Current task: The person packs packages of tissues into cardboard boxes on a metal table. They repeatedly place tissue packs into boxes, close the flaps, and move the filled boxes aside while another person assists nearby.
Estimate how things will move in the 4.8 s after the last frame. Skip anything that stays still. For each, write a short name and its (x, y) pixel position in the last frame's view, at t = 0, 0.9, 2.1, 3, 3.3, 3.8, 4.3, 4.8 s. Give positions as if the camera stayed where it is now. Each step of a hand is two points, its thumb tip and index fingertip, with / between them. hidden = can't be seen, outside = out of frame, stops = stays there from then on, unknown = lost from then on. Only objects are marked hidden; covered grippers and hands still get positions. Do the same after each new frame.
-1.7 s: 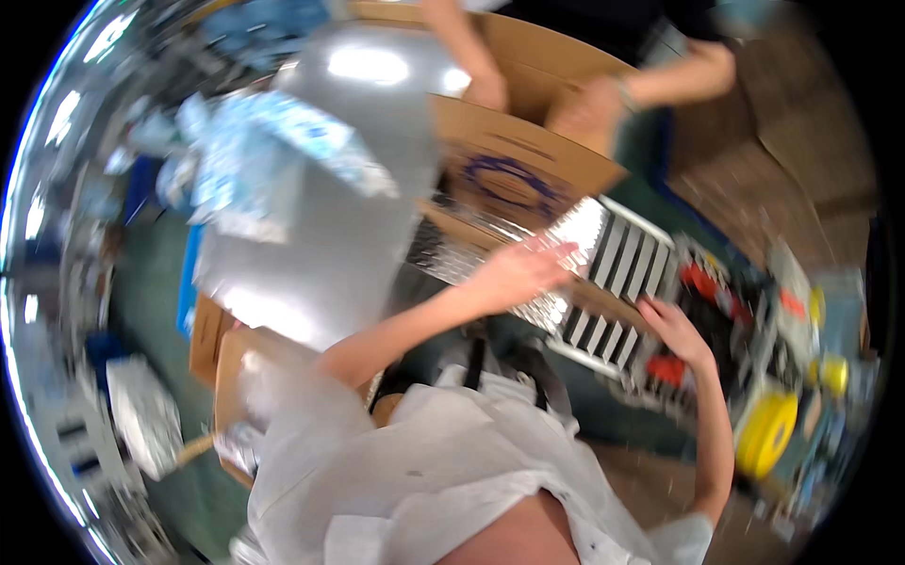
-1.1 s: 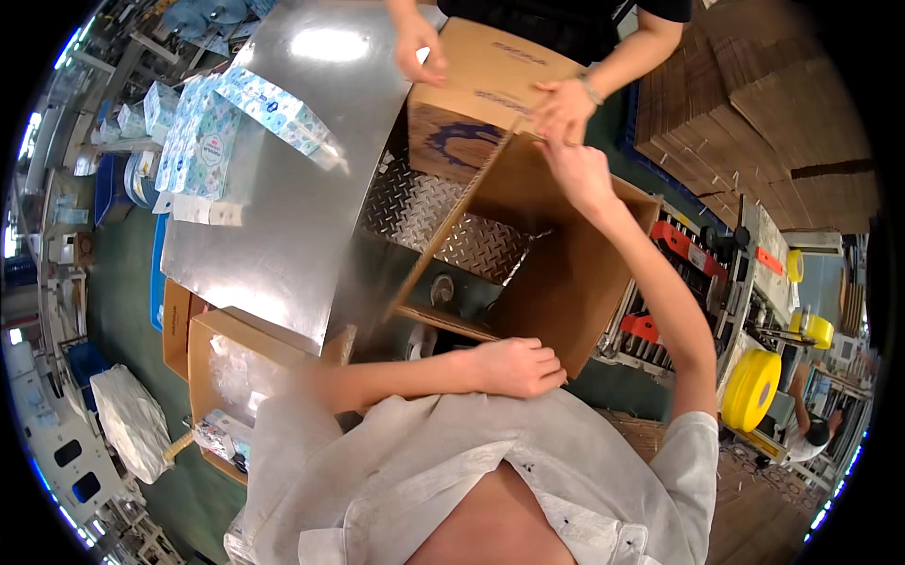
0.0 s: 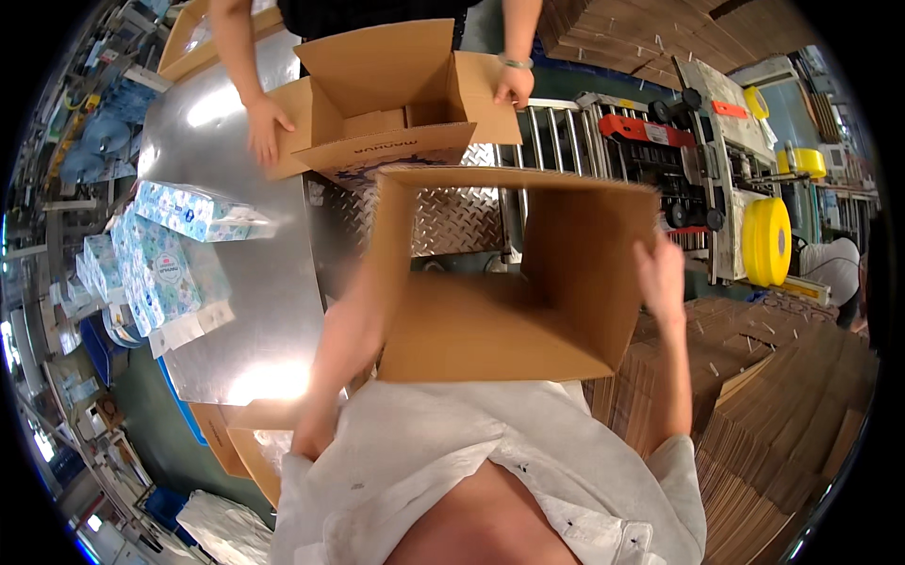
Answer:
brown cardboard box: (509, 275) (458, 213) (557, 204) (429, 221) (438, 233) (461, 219) (444, 224) (429, 216)
left hand: (373, 314)/(369, 253) (378, 231)/(373, 207) (472, 249)/(457, 235) (531, 240)/(503, 214) (346, 258)/(330, 251) (368, 243)/(335, 234) (368, 265)/(334, 242) (268, 271)/(256, 260)
right hand: (634, 240)/(636, 224) (506, 277)/(532, 261) (664, 198)/(649, 185) (521, 205)/(522, 174) (535, 210)/(532, 189) (564, 206)/(559, 196) (535, 207)/(529, 196) (520, 195)/(533, 167)

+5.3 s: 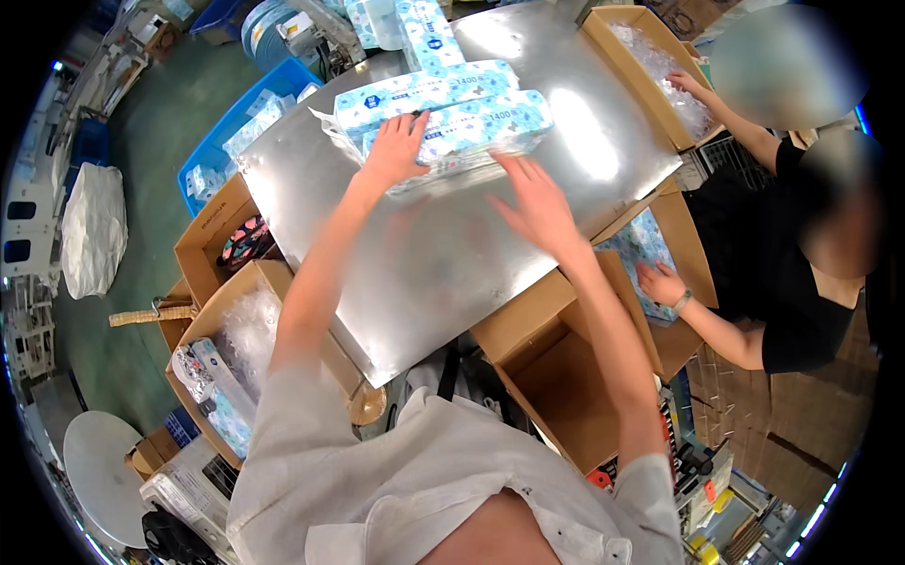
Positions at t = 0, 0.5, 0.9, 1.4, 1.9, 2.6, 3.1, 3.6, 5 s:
brown cardboard box: (559, 379) (559, 379) (559, 379) (559, 379) (559, 379) (559, 379) (501, 356) (555, 351) (555, 351)
blue floral tissue pack: (464, 131) (444, 156) (493, 221) (662, 340) (632, 464) (563, 394) (505, 364) hidden (526, 351)
blue floral tissue pack: (424, 93) (440, 101) (459, 170) (425, 173) (422, 205) (411, 222) (489, 205) (589, 390) (550, 327)
blue floral tissue pack: hidden hidden hidden hidden hidden hidden hidden (529, 188) (409, 114)
left hand: (425, 169)/(427, 113) (397, 126)/(381, 105) (405, 208)/(411, 187) (397, 155)/(430, 170) (369, 220)/(412, 163) (372, 232)/(390, 177) (410, 274)/(409, 185) (529, 366)/(576, 357) (347, 157)/(334, 102)
right hand: (501, 202)/(500, 164) (474, 185)/(509, 159) (459, 222)/(523, 195) (637, 431)/(721, 372) (629, 497)/(637, 465) (547, 408)/(562, 361) (489, 357)/(492, 335) (610, 438)/(634, 425) (557, 286)/(573, 256)

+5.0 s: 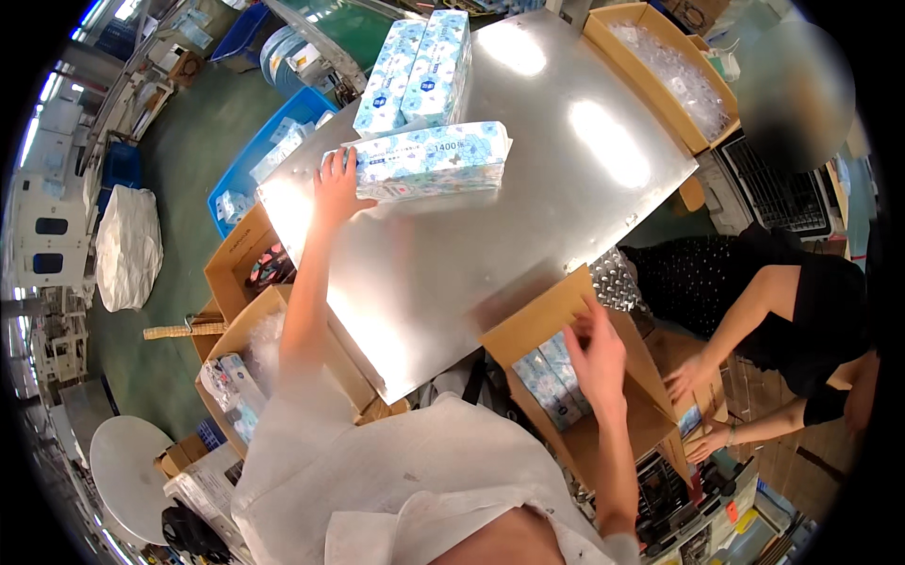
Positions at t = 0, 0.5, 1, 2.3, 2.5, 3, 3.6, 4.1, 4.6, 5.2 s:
blue floral tissue pack: (427, 158) (464, 179) (648, 269) (584, 363) (596, 364) (627, 392) (610, 345) (604, 350) stops
blue floral tissue pack: (438, 68) (438, 68) (439, 87) (488, 118) (482, 120) (484, 127) (442, 182) (420, 216) (618, 393) (604, 409)
left hand: (372, 200)/(355, 147) (390, 212)/(395, 169) (448, 77)/(420, 44) (452, 138)/(454, 88) (448, 138)/(450, 87) (447, 141)/(451, 89) (396, 202)/(394, 142) (338, 322)/(332, 269) (544, 435)/(553, 392) (555, 419)/(555, 418)
right hand: (569, 332)/(586, 302) (472, 188)/(446, 155) (616, 371)/(679, 330) (590, 394)/(624, 381) (585, 392)/(608, 348) (600, 395)/(613, 349) (583, 331)/(600, 298) (562, 354)/(591, 330) (620, 481)/(680, 376) (633, 436)/(647, 389)

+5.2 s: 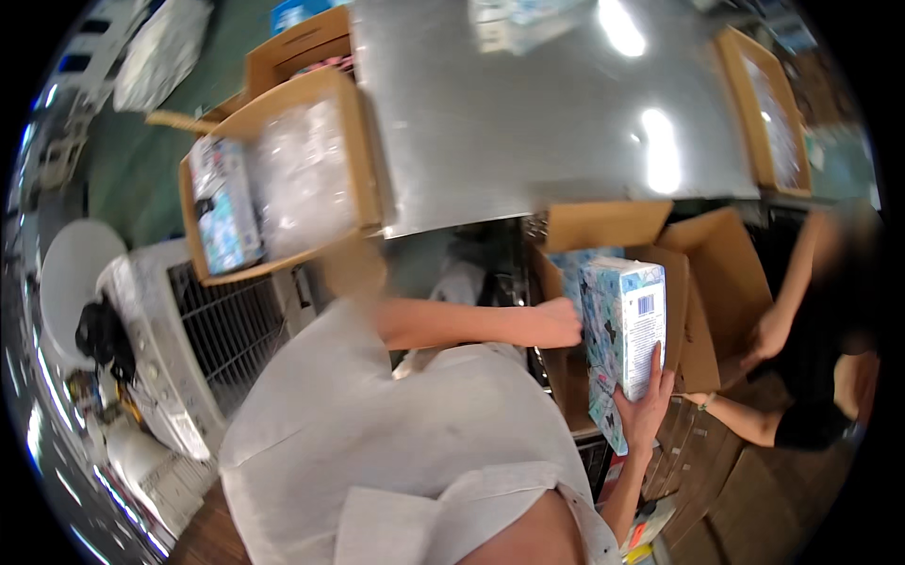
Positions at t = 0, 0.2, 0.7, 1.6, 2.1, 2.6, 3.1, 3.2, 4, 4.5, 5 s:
blue floral tissue pack: (622, 339) (591, 294) (574, 296) (563, 334) (544, 310) (543, 328) (573, 296) stops
blue floral tissue pack: hidden hidden hidden hidden outside outside outside outside (667, 266) (641, 323) (636, 319)
blue floral tissue pack: hidden hidden hidden hidden hidden outside outside outside outside (494, 73) (522, 55)
left hand: (552, 338)/(552, 337) (559, 333)/(559, 331) (335, 151)/(319, 131) (592, 330)/(619, 319) (565, 291)/(587, 275) (601, 251)/(606, 247) (566, 29)/outside (558, 57)/(558, 6) outside (444, 87)/(444, 85) (530, 164)/(572, 90)
right hand: (623, 390)/(662, 344) (572, 355)/(594, 313) (584, 303)/(590, 298) (551, 367)/(560, 362) (553, 361)/(559, 355) (565, 349)/(565, 351) (624, 219)/(629, 213) (617, 132)/(627, 128) (654, 357)/(668, 315) (614, 354)/(669, 320) (658, 381)/(669, 331)

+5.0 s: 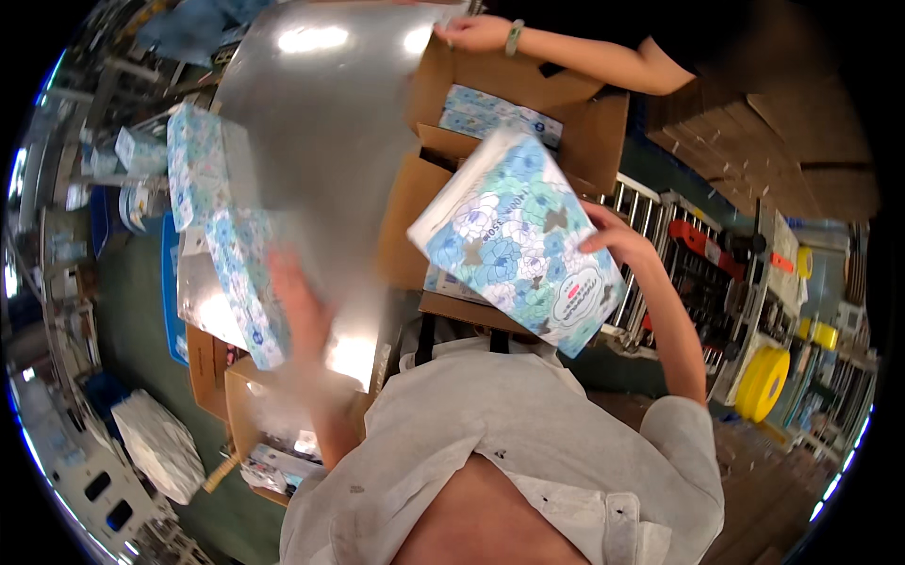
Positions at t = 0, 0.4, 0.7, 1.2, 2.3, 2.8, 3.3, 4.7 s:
blue floral tissue pack: (450, 287) (450, 287) (450, 287) (504, 276) (517, 319) (517, 298) (477, 295) (472, 307)
blue floral tissue pack: (520, 240) (513, 251) (502, 248) (514, 237) (515, 230) (518, 225) (508, 231) (513, 242)
left hand: (348, 285)/(289, 243) (451, 243)/(438, 236) (437, 256)/(419, 253) (441, 289)/(463, 255) (437, 286)/(419, 265) (458, 283)/(434, 261) (485, 300)/(456, 248) (438, 271)/(436, 253)
right hand: (584, 252)/(551, 204) (503, 216)/(503, 213) (484, 220)/(494, 220) (527, 308)/(514, 265) (485, 269)/(484, 268) (465, 263)/(460, 263) (537, 262)/(521, 208) (501, 309)/(488, 272)

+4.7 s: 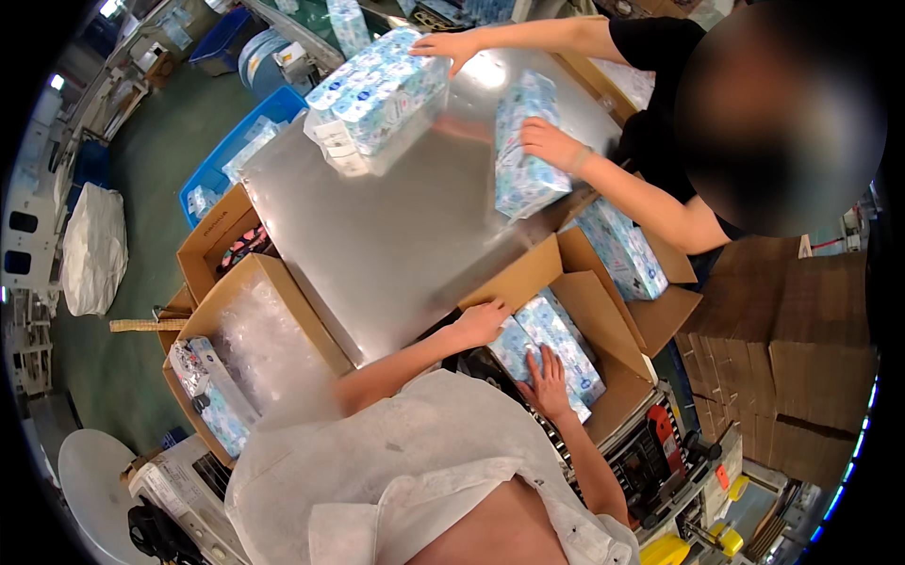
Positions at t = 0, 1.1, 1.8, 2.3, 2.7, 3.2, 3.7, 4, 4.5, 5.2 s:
blue floral tissue pack: (563, 343) (536, 348) (556, 340) stops
blue floral tissue pack: (389, 99) (344, 106) (480, 228) (590, 327) (594, 326) (594, 313) (608, 328) (608, 328) (608, 328) hidden
left hand: (502, 325)/(509, 311) (306, 145)/(302, 98) (424, 365)/(388, 267) (546, 318)/(550, 321) (538, 350)/(540, 350) (533, 270)/(536, 252) (495, 243)/(500, 236) (509, 306)/(524, 256) (522, 305)/(521, 266) (501, 324)/(503, 302)
right hand: (518, 385)/(530, 352) (561, 364)/(569, 374) (512, 262)/(485, 258) (610, 329)/(613, 315) (552, 354)/(586, 309) (559, 314)/(581, 276) (550, 361)/(584, 361) (605, 398)/(630, 405) (497, 411)/(523, 389) (568, 342)/(588, 328)

